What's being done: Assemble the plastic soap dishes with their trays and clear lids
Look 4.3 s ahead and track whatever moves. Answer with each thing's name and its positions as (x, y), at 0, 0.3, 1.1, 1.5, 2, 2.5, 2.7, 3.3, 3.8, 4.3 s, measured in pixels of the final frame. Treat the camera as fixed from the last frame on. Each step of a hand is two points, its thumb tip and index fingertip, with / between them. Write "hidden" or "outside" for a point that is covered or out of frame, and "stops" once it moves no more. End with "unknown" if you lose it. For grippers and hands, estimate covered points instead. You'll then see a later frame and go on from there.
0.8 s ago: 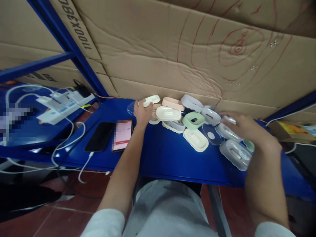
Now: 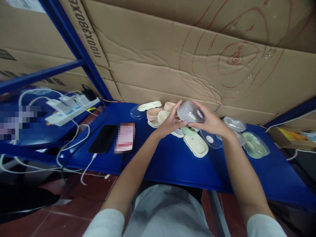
grey slotted soap dish: (191, 114) (169, 104) (175, 101) (182, 101) (183, 101) (183, 101) (183, 101) hidden hidden hidden
cream scalloped tray: hidden hidden (175, 110) (167, 105) (166, 104) (165, 104) (165, 104) hidden hidden hidden
clear oval lid: (192, 111) (193, 103) hidden hidden (215, 138) stops
grey slotted soap dish: (239, 139) (239, 139) (239, 139) (239, 139) (239, 139) (232, 134) (211, 116) (172, 110) (169, 103) (171, 86)
cream scalloped tray: hidden hidden hidden hidden hidden (230, 138) (199, 123) (169, 125) (168, 119) (162, 103)
clear oval lid: (230, 133) (230, 133) (230, 133) (230, 133) (230, 133) (233, 132) (209, 114) (185, 99) (186, 99) hidden
left hand: (187, 122)/(183, 102) (167, 105)/(157, 97) (174, 109)/(164, 96) (169, 110)/(160, 100) (166, 108)/(161, 103) (183, 117)/(183, 111) (195, 128)/(188, 104) (165, 103)/(161, 102) (156, 98)/(157, 97) (147, 96)/(146, 95)
right hand: (189, 126)/(191, 101) (188, 109)/(191, 93) (184, 102)/(181, 105) (186, 103)/(183, 103) (213, 112)/(209, 110) (231, 138)/(236, 124) (208, 129)/(210, 109) (184, 100)/(185, 93) (169, 110)/(163, 108) (178, 102)/(173, 94)

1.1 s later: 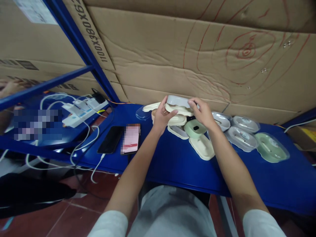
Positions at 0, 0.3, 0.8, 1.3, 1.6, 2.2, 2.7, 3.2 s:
grey slotted soap dish: (178, 101) (186, 100) (187, 101) (187, 101) (187, 101) hidden hidden hidden
cream scalloped tray: (179, 110) (170, 105) (170, 104) (168, 104) (168, 104) hidden hidden hidden
grey slotted soap dish: (241, 140) (241, 140) (241, 140) (242, 136) (215, 122) (173, 112) (170, 105) (165, 87)
cream scalloped tray: hidden hidden hidden (240, 139) (205, 123) (173, 126) (172, 120) (165, 103)
clear oval lid: (242, 137) (242, 137) (242, 137) (244, 133) (214, 116) (189, 98) (191, 99) hidden
left hand: (178, 109)/(168, 96) (173, 110)/(164, 100) (170, 108)/(165, 102) (187, 117)/(187, 111) (200, 129)/(192, 104) (168, 103)/(165, 102) (159, 99)/(160, 97) (150, 97)/(149, 95)
right hand: (188, 101)/(185, 104) (190, 102)/(187, 102) (221, 111)/(216, 109) (241, 139)/(247, 124) (215, 130)/(218, 108) (189, 99)/(190, 92) (172, 110)/(166, 108) (182, 102)/(176, 94)

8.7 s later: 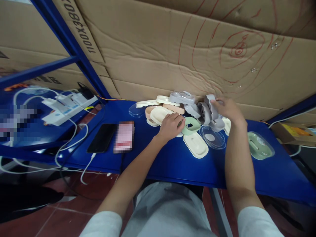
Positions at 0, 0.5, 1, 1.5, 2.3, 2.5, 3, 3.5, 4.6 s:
grey slotted soap dish: (212, 109) (216, 116) stops
green slotted soap dish: (260, 145) (260, 145) (260, 147) (237, 148) (175, 161) (176, 163) (200, 124) (210, 131) (209, 129)
cream scalloped tray: hidden hidden hidden (235, 157) (178, 175) (171, 176) (173, 158) (167, 153) (156, 143)
clear oval lid: (261, 144) (261, 143) (261, 143) (243, 145) (209, 133) stops
cream scalloped tray: (196, 145) (196, 145) (196, 145) (196, 145) (196, 145) (196, 145) (196, 145) (196, 145) (182, 164)
left hand: (183, 119)/(182, 122) (183, 119)/(182, 122) (185, 117)/(184, 120) (215, 176)/(200, 137) (178, 173)/(165, 147) (179, 180)/(167, 147) (169, 168)/(168, 155) (159, 163)/(163, 158) (174, 175)/(178, 172)
right hand: (211, 101)/(213, 103) (234, 103)/(233, 105) (255, 148)/(260, 144) (242, 164)/(252, 153) (185, 171)/(181, 152) (183, 178)/(176, 165) (208, 135)/(202, 126) (209, 162)/(207, 153) (217, 138)/(214, 134)

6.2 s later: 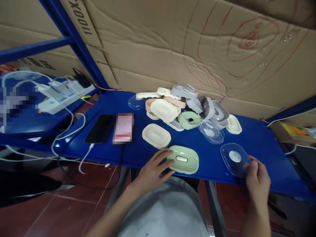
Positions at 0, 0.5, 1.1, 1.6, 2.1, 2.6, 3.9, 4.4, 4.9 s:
grey slotted soap dish: (208, 108) (208, 108) (208, 108) (208, 108) (208, 108) (218, 115) (202, 112) stops
grey slotted soap dish: (220, 112) (220, 112) (220, 112) (220, 112) (220, 112) (235, 135) (180, 155) stops
clear oval lid: (236, 160) (225, 160) (180, 157) (211, 162) (249, 141) hidden (246, 141) stops
green slotted soap dish: (182, 159) (183, 159) (180, 159) (209, 164) (244, 141) stops
cream scalloped tray: (157, 136) (157, 136) (157, 136) (157, 136) (165, 145) (175, 154) (172, 164) (176, 166) hidden
left hand: (173, 170)/(176, 163) (174, 171)/(176, 162) (171, 170)/(173, 153) (167, 165)/(170, 153) (161, 159)/(170, 155) (168, 164)/(173, 161) (171, 167)/(173, 157) (171, 168)/(172, 162) (170, 168)/(172, 162)
right hand: (253, 164)/(251, 157) (222, 171)/(228, 156) (189, 173)/(179, 162) (214, 178)/(213, 166) (233, 134)/(233, 126) (235, 140)/(236, 136) (187, 170)/(182, 156) (183, 171)/(175, 163) (204, 133)/(205, 122)

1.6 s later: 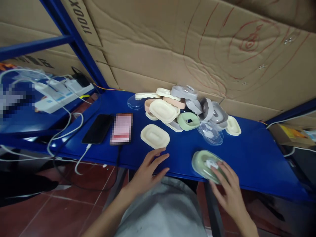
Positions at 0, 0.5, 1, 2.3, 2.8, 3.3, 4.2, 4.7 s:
grey slotted soap dish: (207, 109) (207, 109) (217, 117) (202, 114) stops
grey slotted soap dish: (219, 113) (219, 113) (234, 137) (178, 156) (176, 157) (176, 157) (173, 158) (178, 159)
clear oval lid: (210, 164) (247, 143) hidden (247, 142) stops
green slotted soap dish: (208, 166) (243, 143) stops
cream scalloped tray: (155, 136) (164, 147) (173, 156) (171, 166) (175, 168) hidden hidden hidden
clear oval lid: (209, 130) (209, 130) (209, 130) (209, 130) (209, 130) (207, 132) (176, 155) (180, 156)
left hand: (165, 166)/(169, 154) (159, 161)/(169, 156) (167, 166)/(171, 163) (170, 169)/(171, 159) (170, 170)/(170, 164) (169, 170)/(170, 164) (170, 171)/(171, 152) (172, 170)/(174, 153)
right hand: (213, 181)/(212, 168) (232, 136)/(233, 128) (234, 142)/(235, 138) (186, 172)/(181, 158) (182, 173)/(174, 165) (204, 134)/(204, 124) (180, 171)/(175, 157) (186, 171)/(183, 155)

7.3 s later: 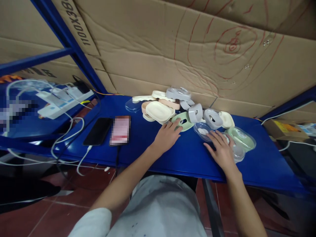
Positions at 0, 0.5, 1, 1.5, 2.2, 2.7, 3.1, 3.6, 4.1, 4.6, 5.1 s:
clear oval lid: (205, 132) (204, 145) (190, 140) (190, 140) (190, 140) (190, 140) (190, 140) (187, 141) (169, 152) (194, 150) (213, 151)
cream scalloped tray: (227, 119) (227, 119) (227, 119) (225, 116) (177, 157) (176, 171) (172, 164) hidden hidden hidden hidden
green slotted soap dish: (182, 121) (179, 123) (165, 151) (167, 151) (168, 146) (175, 157) (172, 154) (169, 156) (170, 155) (193, 153) (212, 153)
left hand: (177, 134)/(181, 130) (176, 135)/(178, 131) (155, 167)/(159, 161) (158, 162)/(159, 158) (159, 158)/(159, 152) (167, 169)/(168, 159) (164, 165)/(168, 158) (162, 165)/(163, 149) (165, 166)/(164, 145) (166, 165)/(168, 146) (175, 169)/(180, 157)
right hand: (207, 143)/(207, 135) (218, 152)/(219, 141) (211, 130)/(212, 128) (225, 116)/(227, 120) (188, 164)/(185, 157) (176, 181)/(178, 163) (179, 172)/(174, 163) (193, 154)/(192, 142) (179, 167)/(170, 157) (195, 167)/(194, 155) (209, 157)/(216, 141)

